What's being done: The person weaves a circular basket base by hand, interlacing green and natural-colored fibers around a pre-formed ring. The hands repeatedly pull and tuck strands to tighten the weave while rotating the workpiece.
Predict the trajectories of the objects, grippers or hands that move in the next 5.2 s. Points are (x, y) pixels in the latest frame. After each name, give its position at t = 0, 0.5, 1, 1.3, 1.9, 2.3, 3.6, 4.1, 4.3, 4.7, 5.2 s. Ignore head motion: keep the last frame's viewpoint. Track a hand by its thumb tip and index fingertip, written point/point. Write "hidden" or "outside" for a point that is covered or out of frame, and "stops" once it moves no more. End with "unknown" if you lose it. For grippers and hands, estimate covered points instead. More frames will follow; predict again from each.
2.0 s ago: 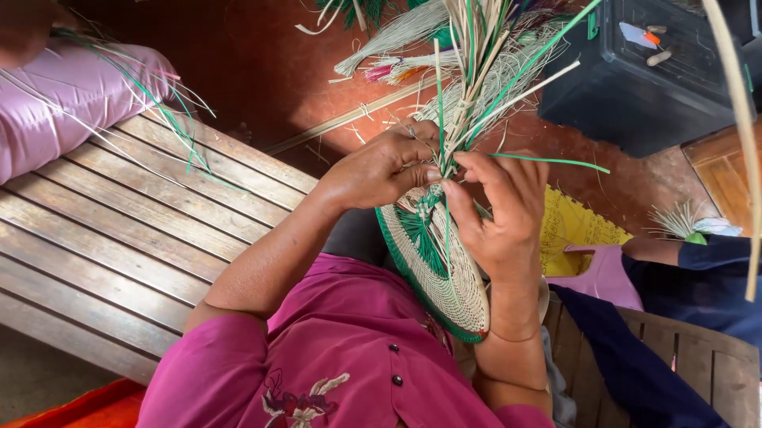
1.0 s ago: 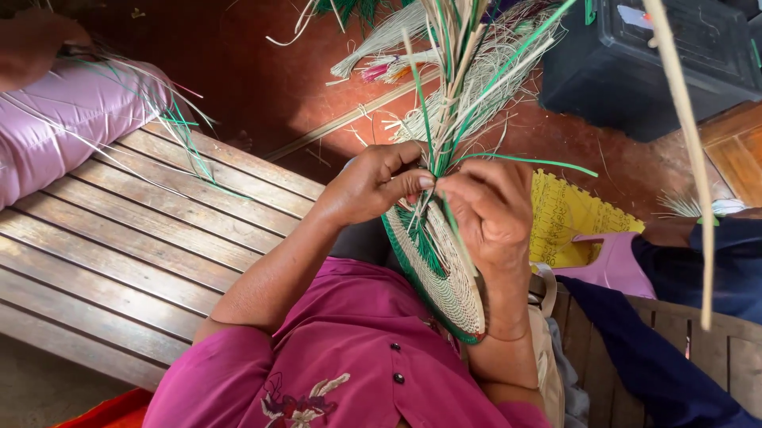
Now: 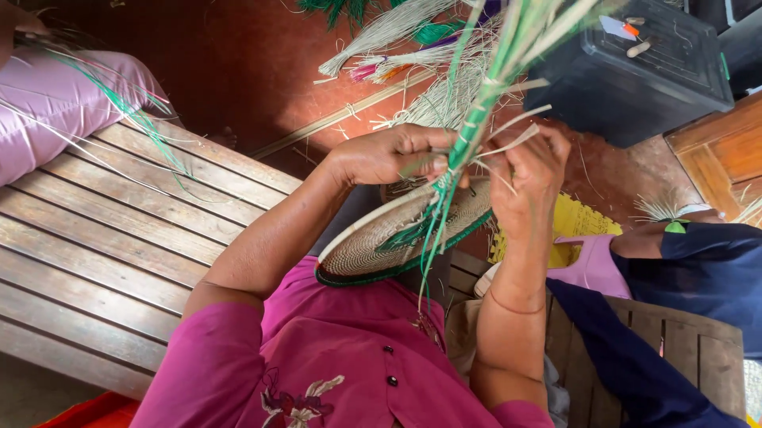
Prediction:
left hand: (448, 168)/(480, 144) (466, 160)/(475, 162) (472, 154)/(471, 171) (466, 165)/(471, 170) (469, 169)/(478, 171) (469, 168)/(474, 173) (449, 171)/(447, 179) (459, 171)/(454, 176) (457, 164)/(440, 174) (461, 164)/(441, 178) (458, 169)/(457, 175)
right hand: (486, 141)/(482, 148) (485, 168)/(495, 152) (441, 189)/(443, 185) (457, 197)/(456, 183) (468, 180)/(486, 159) (472, 166)/(466, 160) (442, 183)/(451, 151) (457, 156)/(470, 157) (440, 177)/(455, 177) (461, 192)/(466, 178) (464, 171)/(456, 167)

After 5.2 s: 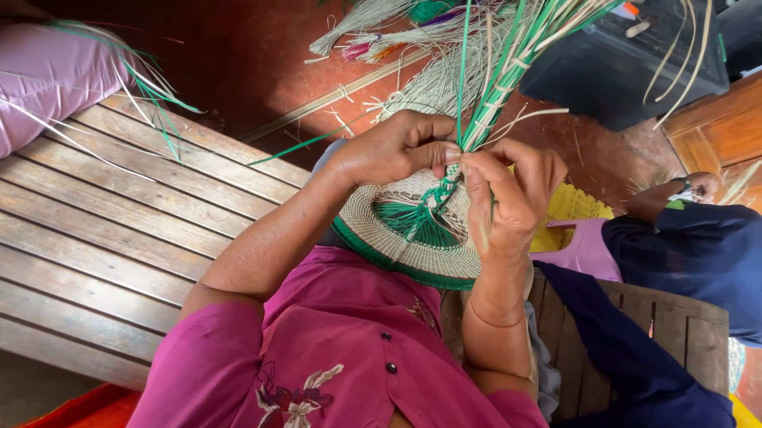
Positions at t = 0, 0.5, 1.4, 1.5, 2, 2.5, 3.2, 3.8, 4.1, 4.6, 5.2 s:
green and cream woven disc with fiber bundle: (429, 207) (432, 211) (437, 211) (432, 203) (448, 205) (447, 211) (446, 211) (442, 206) (442, 206) (448, 211) (434, 200)
left hand: (459, 157)/(457, 163) (464, 153)/(453, 162) (458, 142)/(452, 143) (450, 135)/(450, 139) (451, 144)/(465, 155) (459, 150)/(477, 148) (460, 159)/(486, 127) (462, 152)/(483, 135) (460, 154)/(479, 142) (474, 145)/(462, 141) (464, 128)/(489, 104)
right hand: (466, 159)/(458, 155) (466, 154)/(479, 132) (493, 204)/(498, 167) (461, 222)/(464, 193) (454, 236)/(451, 212) (486, 166)/(484, 162) (497, 130)/(498, 123) (465, 167)/(506, 131) (459, 171)/(463, 159) (493, 152)/(478, 131) (491, 156)/(497, 127)

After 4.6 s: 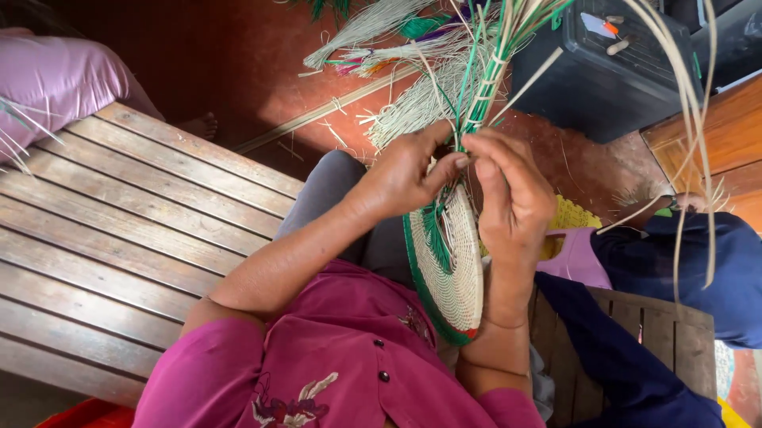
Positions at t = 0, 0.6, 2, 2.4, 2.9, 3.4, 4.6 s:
green and cream woven disc with fiber bundle: (442, 219) (428, 208) (437, 216) (439, 215) (443, 220) (439, 214) (428, 215)
left hand: (466, 156)/(454, 152) (456, 139)/(479, 117) (472, 155)/(465, 166) (474, 160)/(440, 163) (479, 162)/(469, 161) (471, 160)/(449, 164) (465, 159)/(450, 164)
right hand: (483, 162)/(469, 142) (482, 166)/(487, 138) (466, 155)/(471, 160) (478, 200)/(469, 192) (500, 151)/(495, 143) (485, 161)/(487, 158) (488, 148)/(493, 134)

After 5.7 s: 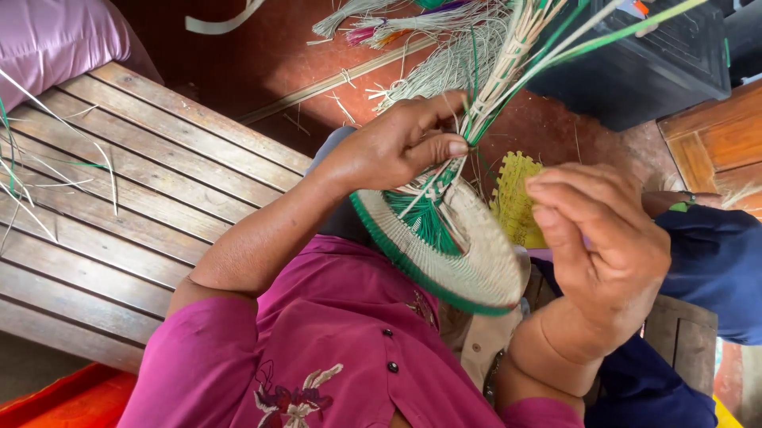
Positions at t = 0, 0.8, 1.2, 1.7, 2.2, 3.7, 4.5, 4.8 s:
green and cream woven disc with fiber bundle: (431, 202) (428, 211) (426, 214) (431, 202) (428, 209) (448, 184) (429, 192) (434, 191)
left hand: (465, 146)/(470, 132) (451, 162)/(477, 132) (459, 158)/(488, 147) (454, 149)/(479, 140) (465, 154)/(456, 155) (498, 100)/(534, 76) (469, 136)/(495, 130) (477, 125)/(484, 134)
right hand: (532, 200)/(525, 185) (503, 149)/(494, 156) (496, 156)/(495, 159) (470, 162)/(514, 112) (469, 156)/(485, 139) (541, 158)/(538, 131) (493, 110)/(502, 108) (489, 128)/(498, 110)

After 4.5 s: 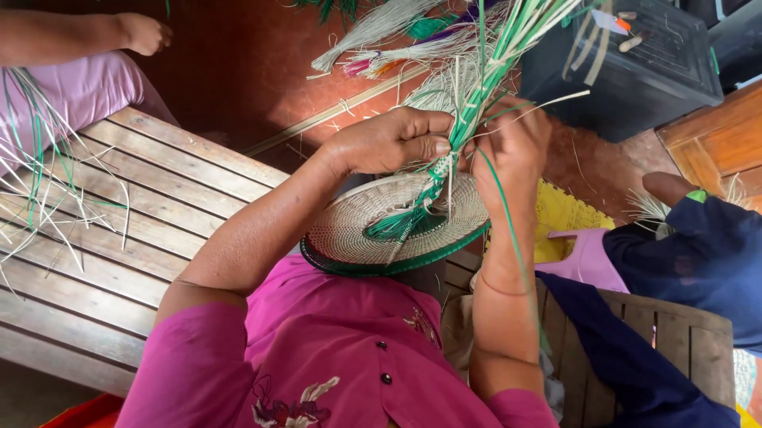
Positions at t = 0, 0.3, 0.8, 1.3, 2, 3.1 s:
left hand: (453, 152)/(477, 145) (460, 142)/(467, 149) (455, 149)/(451, 153) (455, 146)/(458, 152) (450, 152)/(438, 162) (439, 151)/(428, 159)
right hand: (475, 127)/(483, 125) (468, 143)/(474, 126) (419, 216)/(400, 209) (452, 160)/(451, 154) (451, 155)/(459, 147) (437, 174)/(432, 171)

